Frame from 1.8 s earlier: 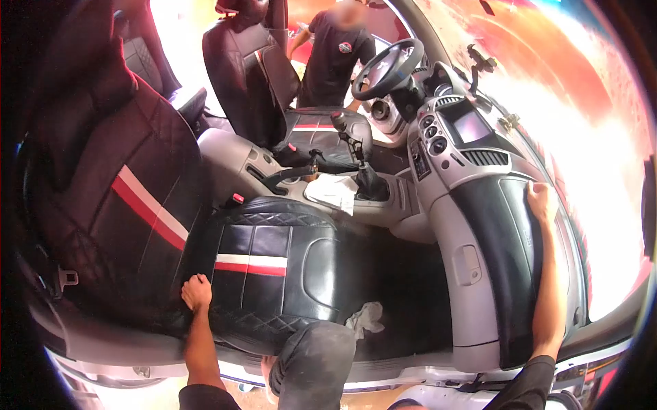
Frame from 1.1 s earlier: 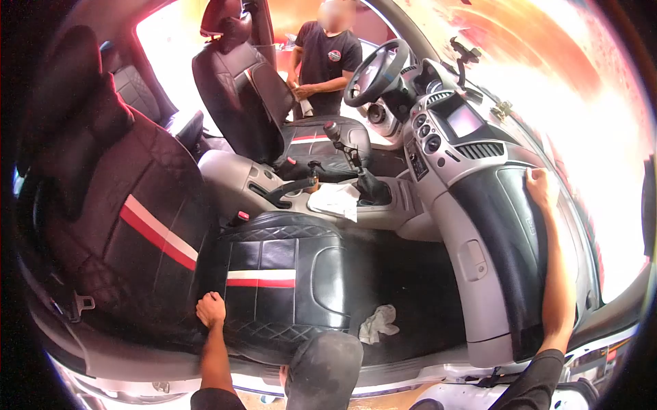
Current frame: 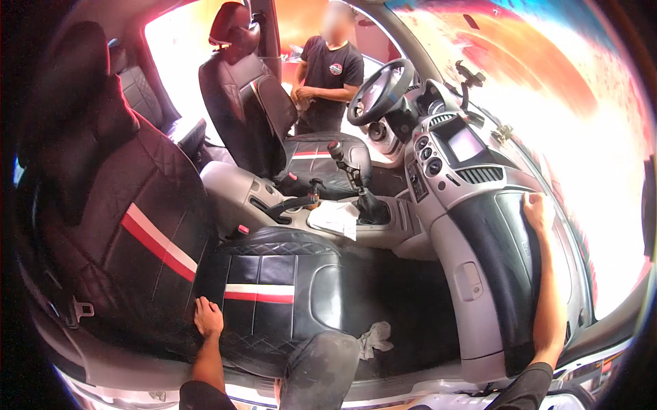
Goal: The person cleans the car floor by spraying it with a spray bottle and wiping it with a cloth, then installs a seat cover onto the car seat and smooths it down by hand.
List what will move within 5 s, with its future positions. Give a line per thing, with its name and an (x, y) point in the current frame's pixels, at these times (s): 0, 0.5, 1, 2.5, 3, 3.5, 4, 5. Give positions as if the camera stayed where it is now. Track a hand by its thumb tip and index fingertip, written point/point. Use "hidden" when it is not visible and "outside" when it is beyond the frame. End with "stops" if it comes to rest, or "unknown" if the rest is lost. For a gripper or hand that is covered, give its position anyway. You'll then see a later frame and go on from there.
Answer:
left hand: (210, 303)/(205, 303) (210, 303)/(205, 302) (210, 303)/(205, 303) (210, 302)/(206, 302) (210, 301)/(206, 302) (211, 301)/(206, 302) (226, 301)/(207, 287) (228, 261)/(218, 249)
right hand: (527, 195)/(528, 200) (530, 200)/(529, 207) (528, 194)/(528, 197) (525, 190)/(530, 202) (523, 191)/(526, 197) (523, 192)/(528, 198) (528, 190)/(535, 200) (538, 193)/(542, 192)

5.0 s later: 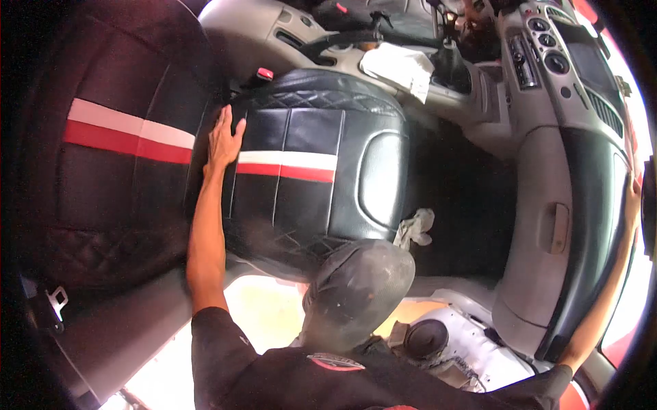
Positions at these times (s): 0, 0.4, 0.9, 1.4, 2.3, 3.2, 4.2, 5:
left hand: (242, 120)/(227, 106) (235, 113)/(230, 100) (231, 181)/(211, 168) (248, 258)/(244, 261) (229, 203)/(206, 192) (279, 176)/(259, 154) (262, 152)/(246, 133) (388, 132)/(373, 98)
right hand: (628, 174)/(629, 174) (629, 174)/(630, 173) (626, 169)/(627, 166) (625, 161)/(626, 160) (628, 169)/(626, 171) (626, 168)/(625, 169) stops

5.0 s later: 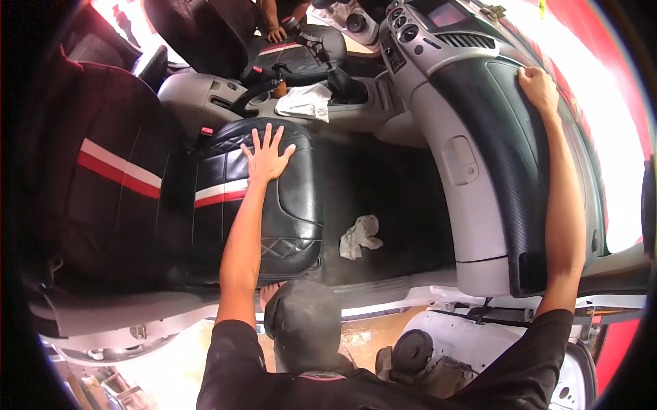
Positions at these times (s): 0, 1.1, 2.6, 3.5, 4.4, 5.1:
left hand: (294, 149)/(279, 128) (261, 146)/(244, 131) (195, 239)/(177, 243) (195, 238)/(179, 244) unknown
right hand: (518, 68)/(522, 71) (518, 67)/(523, 71) (518, 68)/(523, 74) (518, 67)/(524, 72) (507, 62)/(511, 62) (493, 62)/(496, 59)

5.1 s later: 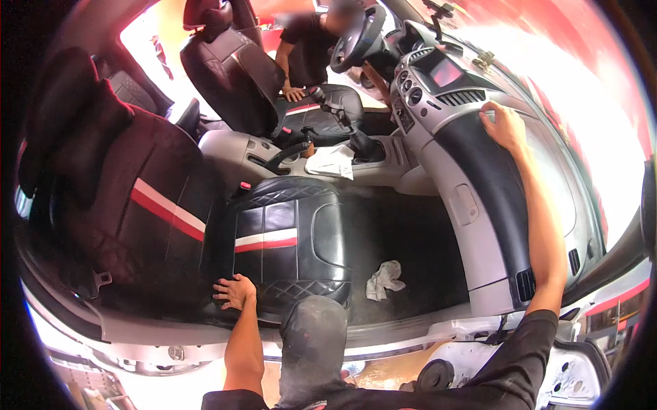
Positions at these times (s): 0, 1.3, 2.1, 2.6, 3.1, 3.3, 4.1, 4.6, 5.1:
right hand: (482, 115)/(486, 111) (450, 169)/(438, 119) (435, 135)/(453, 143) (438, 136)/(452, 140) (448, 137)/(445, 136) (446, 137)/(450, 142) (442, 137)/(451, 143) (442, 138)/(451, 143) (446, 134)/(445, 118)

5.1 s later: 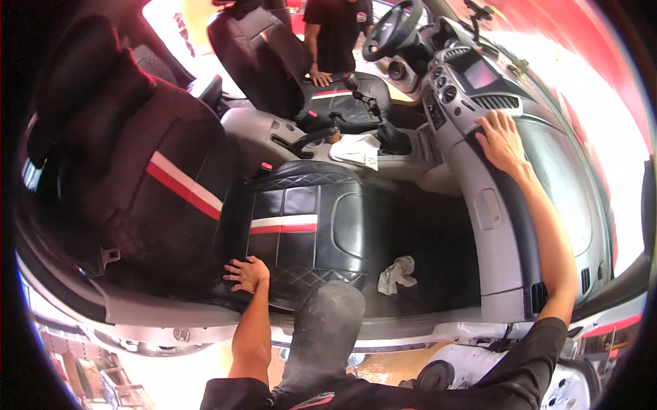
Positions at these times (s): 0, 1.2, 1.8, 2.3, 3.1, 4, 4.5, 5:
right hand: (479, 136)/(480, 120) (473, 151)/(471, 117) (450, 147)/(456, 104) (459, 168)/(471, 122) (430, 102)/(440, 77) (458, 149)/(465, 151) (511, 174)/(527, 143) (490, 115)/(531, 106)

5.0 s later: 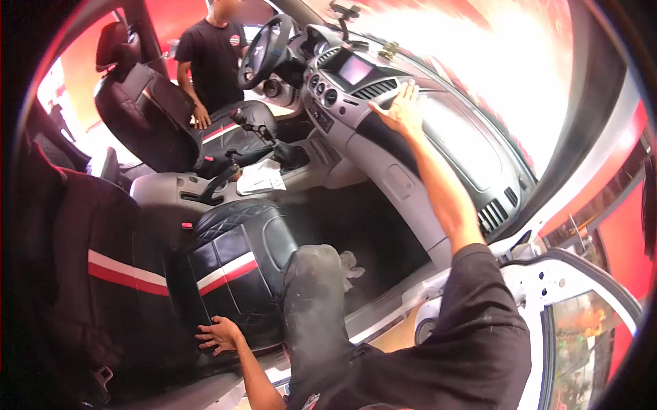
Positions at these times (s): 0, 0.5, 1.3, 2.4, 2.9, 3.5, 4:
left hand: (212, 322)/(198, 328) (213, 321)/(198, 327) (213, 323)/(198, 329) (365, 256)/(331, 259) (345, 285)/(323, 292) (193, 274)/(179, 275) (186, 263)/(177, 276)
right hand: (373, 104)/(408, 82) (400, 90)/(420, 82) (406, 75)/(423, 73) (420, 74)/(423, 73) (407, 76)/(414, 72) (415, 74)/(422, 72) (381, 79)/(396, 65)

